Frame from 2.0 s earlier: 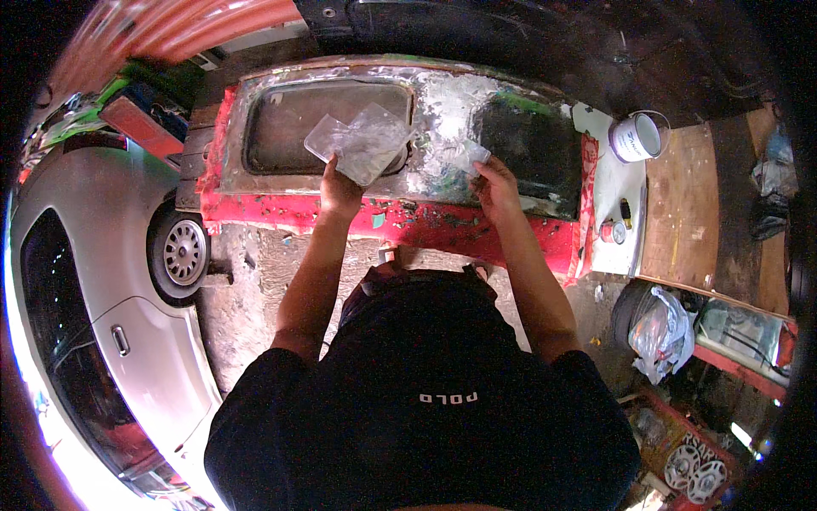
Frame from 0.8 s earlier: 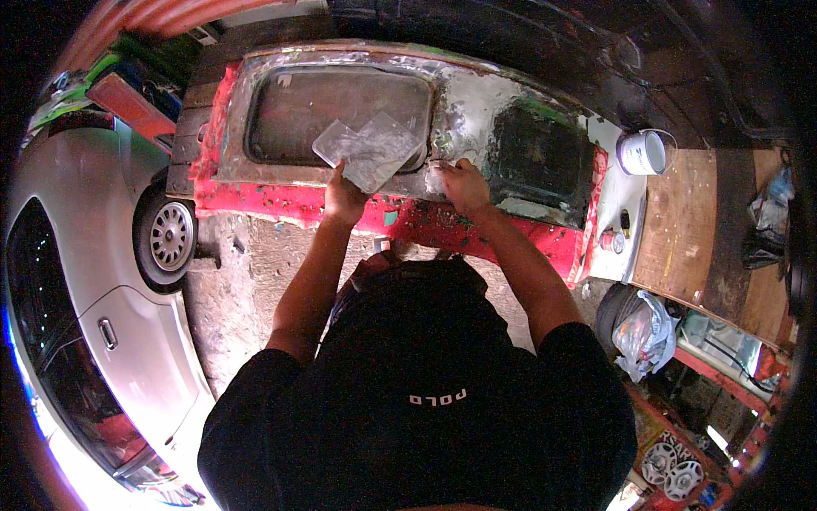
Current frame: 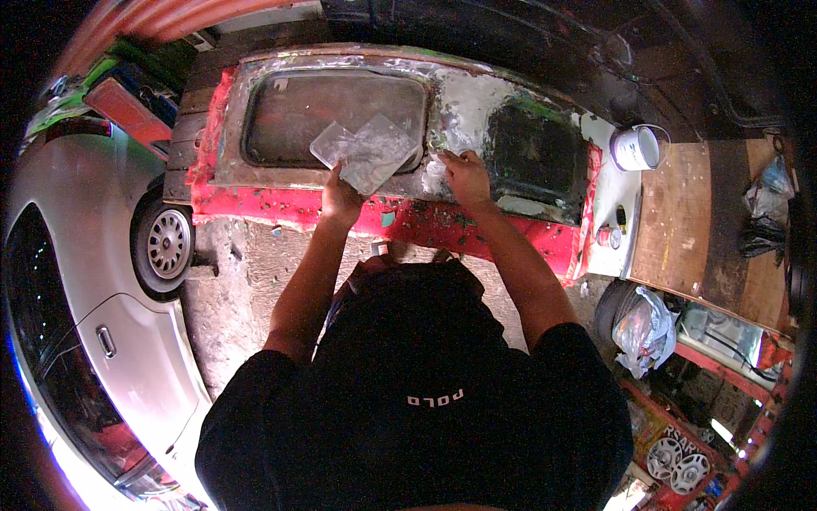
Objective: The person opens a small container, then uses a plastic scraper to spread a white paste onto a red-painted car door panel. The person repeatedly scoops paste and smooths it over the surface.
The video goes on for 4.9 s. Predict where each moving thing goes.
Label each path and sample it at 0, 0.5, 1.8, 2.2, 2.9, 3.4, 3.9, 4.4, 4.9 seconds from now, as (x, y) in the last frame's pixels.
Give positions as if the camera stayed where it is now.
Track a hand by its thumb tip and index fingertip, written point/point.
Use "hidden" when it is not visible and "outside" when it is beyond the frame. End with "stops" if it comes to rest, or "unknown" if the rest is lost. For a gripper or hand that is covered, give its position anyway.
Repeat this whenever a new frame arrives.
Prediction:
clear plastic mixing tray: (365, 152) (364, 156) (367, 156) (369, 153) (364, 154) (375, 150) (405, 142) (403, 138) (391, 140)
small white plastic scraper: (447, 156) (442, 170) (451, 187) (467, 158) (458, 169) (479, 174) (465, 150) (463, 157) (509, 161)
left hand: (338, 162)/(355, 154) (337, 164)/(355, 157) (340, 164)/(357, 157) (340, 161)/(358, 156) (335, 164)/(353, 157) (346, 156)/(364, 151) (369, 142)/(391, 138) (372, 137)/(392, 131) (359, 148)/(378, 141)
right hand: (451, 168)/(442, 155) (445, 188)/(442, 178) (451, 204)/(446, 192) (464, 170)/(459, 158) (459, 184)/(453, 172) (484, 183)/(486, 174) (477, 157)/(479, 140) (472, 164)/(479, 149) (512, 170)/(515, 166)

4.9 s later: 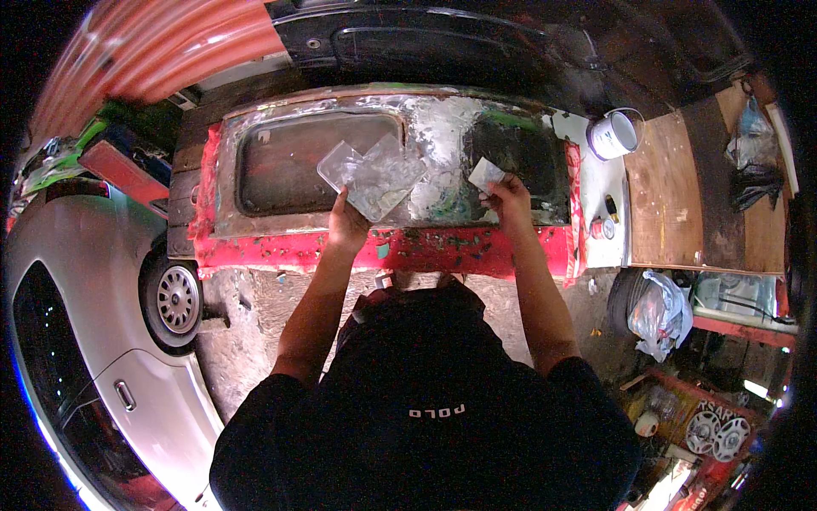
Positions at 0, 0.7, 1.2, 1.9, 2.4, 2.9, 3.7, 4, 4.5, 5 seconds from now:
clear plastic mixing tray: (373, 175) (373, 185) (372, 188) (357, 193) (352, 190) (346, 195) (350, 198) stops
small white plastic scraper: (486, 175) (491, 183) (471, 181) (449, 171) (442, 162) (430, 174) (432, 178) (434, 180) (443, 158) (435, 180)
left hand: (344, 187)/(361, 178) (347, 200)/(364, 189) (349, 210)/(365, 196) (335, 213)/(352, 198) (329, 209)/(344, 195) (322, 214)/(337, 202) (325, 217)/(341, 204) stops
right hand: (491, 183)/(494, 179) (494, 189)/(494, 186) (473, 188)/(471, 184) (444, 177)/(447, 168) (441, 176)/(444, 165) (436, 185)/(434, 179) (439, 190)/(438, 190) (442, 187)/(441, 182) (445, 173)/(443, 163) (438, 190)/(433, 184)

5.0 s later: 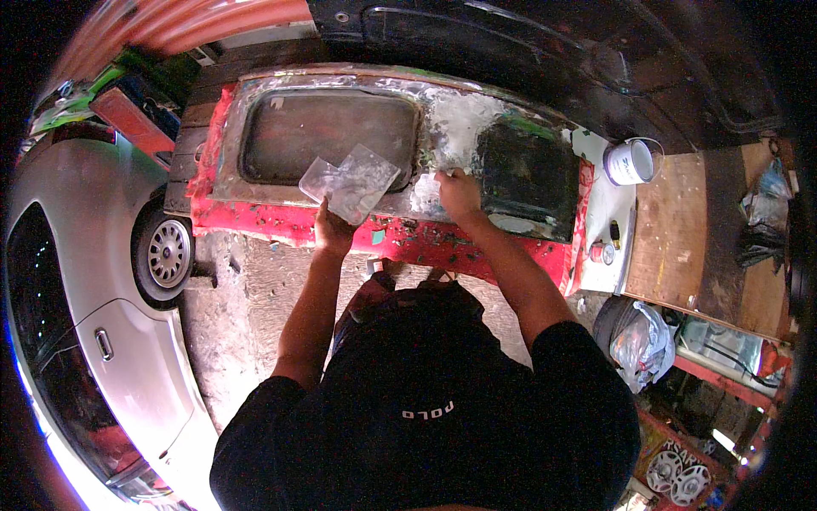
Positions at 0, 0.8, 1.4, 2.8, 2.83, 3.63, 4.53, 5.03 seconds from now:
small white plastic scraper: (443, 174) (446, 159) (460, 195) (449, 181) (448, 183) (446, 171) (437, 195) (465, 189)
right hand: (445, 185)/(440, 178) (449, 174)/(442, 162) (460, 208)/(453, 196) (447, 192)/(442, 183) (447, 198)/(442, 189) (445, 184)/(437, 172) (439, 209)/(432, 199) (462, 199)/(458, 186)

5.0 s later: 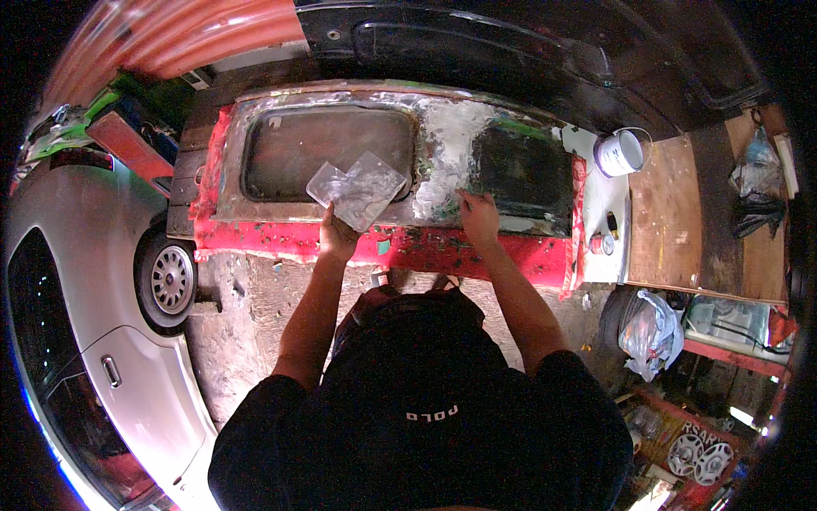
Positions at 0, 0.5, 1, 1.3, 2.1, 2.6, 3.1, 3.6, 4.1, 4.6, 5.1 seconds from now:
clear plastic mixing tray: (357, 190) (353, 192) (388, 183) (402, 182) (458, 192) (446, 180) (448, 181) (452, 179) (466, 187) (467, 188) (461, 181)
small white plastic scraper: (465, 194) (458, 210) (450, 182) (446, 193) (482, 199) (492, 187) (489, 184) (489, 185) (492, 190) (488, 194) (499, 179)
left hand: (330, 203)/(347, 195) (325, 204)/(343, 195) (356, 186)/(376, 178) (370, 185)/(388, 177) (431, 187)/(443, 182) (432, 190)/(437, 176) (449, 200)/(437, 173) (448, 195)/(442, 173) (454, 192)/(458, 178) (450, 188)/(456, 177) (438, 180)/(449, 174)
right hand: (463, 205)/(457, 192) (462, 220)/(456, 210) (462, 186)/(462, 171) (459, 191)/(455, 174) (490, 193)/(480, 183) (503, 184)/(499, 172) (499, 187)/(499, 168) (498, 189)/(497, 170) (501, 184)/(493, 173) (496, 187)/(485, 174) (510, 175)/(501, 161)

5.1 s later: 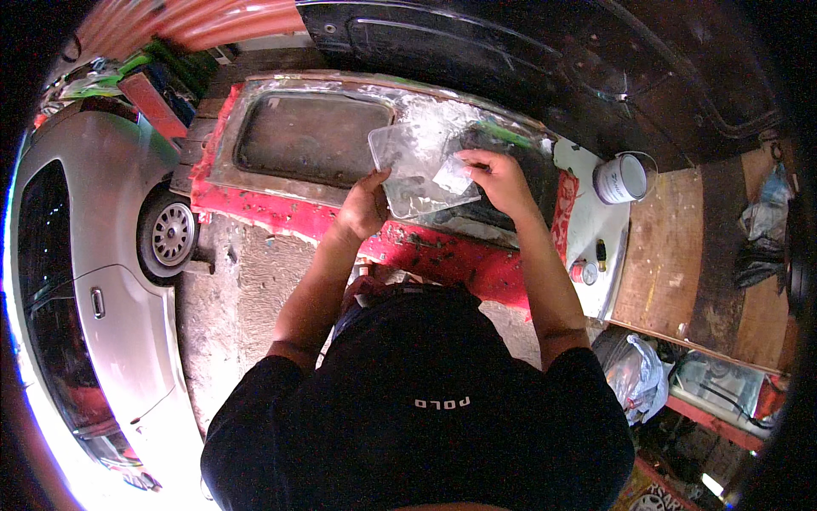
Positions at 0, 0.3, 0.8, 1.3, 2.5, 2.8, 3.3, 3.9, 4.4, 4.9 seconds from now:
clear plastic mixing tray: (415, 172) (418, 172) (424, 174) (425, 174) (425, 177) (420, 174) (405, 163) (404, 156) (417, 170) (425, 180)
right hand: (465, 172)/(458, 157) (461, 177)/(452, 164) (456, 184)/(443, 173) (459, 177)/(447, 166) (455, 182)/(442, 172) (470, 166)/(462, 153) (475, 171)/(470, 156) (464, 174)/(465, 161) (460, 175)/(454, 161) (459, 188)/(446, 177)

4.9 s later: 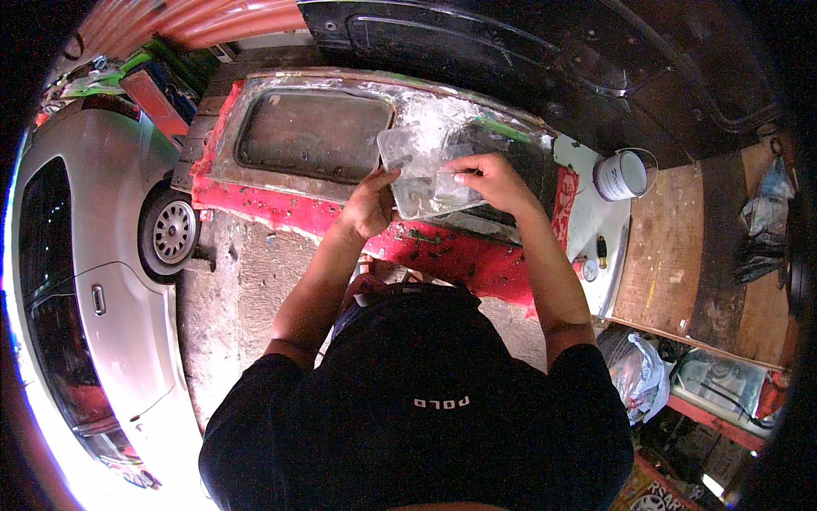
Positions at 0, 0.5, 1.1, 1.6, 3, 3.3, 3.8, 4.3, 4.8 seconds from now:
clear plastic mixing tray: (424, 174) (431, 176) (429, 177) (417, 174) (315, 175) (330, 163) (340, 152) (339, 159) (344, 157)
small white plastic scraper: (452, 183) (444, 186) (443, 187) (450, 177) (443, 183) (437, 188) (440, 171) (444, 146) (432, 156)
left hand: (398, 169)/(413, 162) (403, 172)/(417, 166) (401, 170)/(417, 166) (399, 172)/(411, 167) (295, 192)/(310, 185) (306, 177)/(324, 174) (319, 163)/(332, 160) (321, 177)/(335, 172) (327, 176)/(340, 171)
right hand: (458, 181)/(445, 170) (449, 182)/(438, 169) (447, 183)/(437, 172) (459, 171)/(450, 159) (447, 193)/(450, 189) (439, 198)/(445, 200) (441, 178)/(444, 175) (446, 151)/(446, 151) (434, 161)/(434, 152)

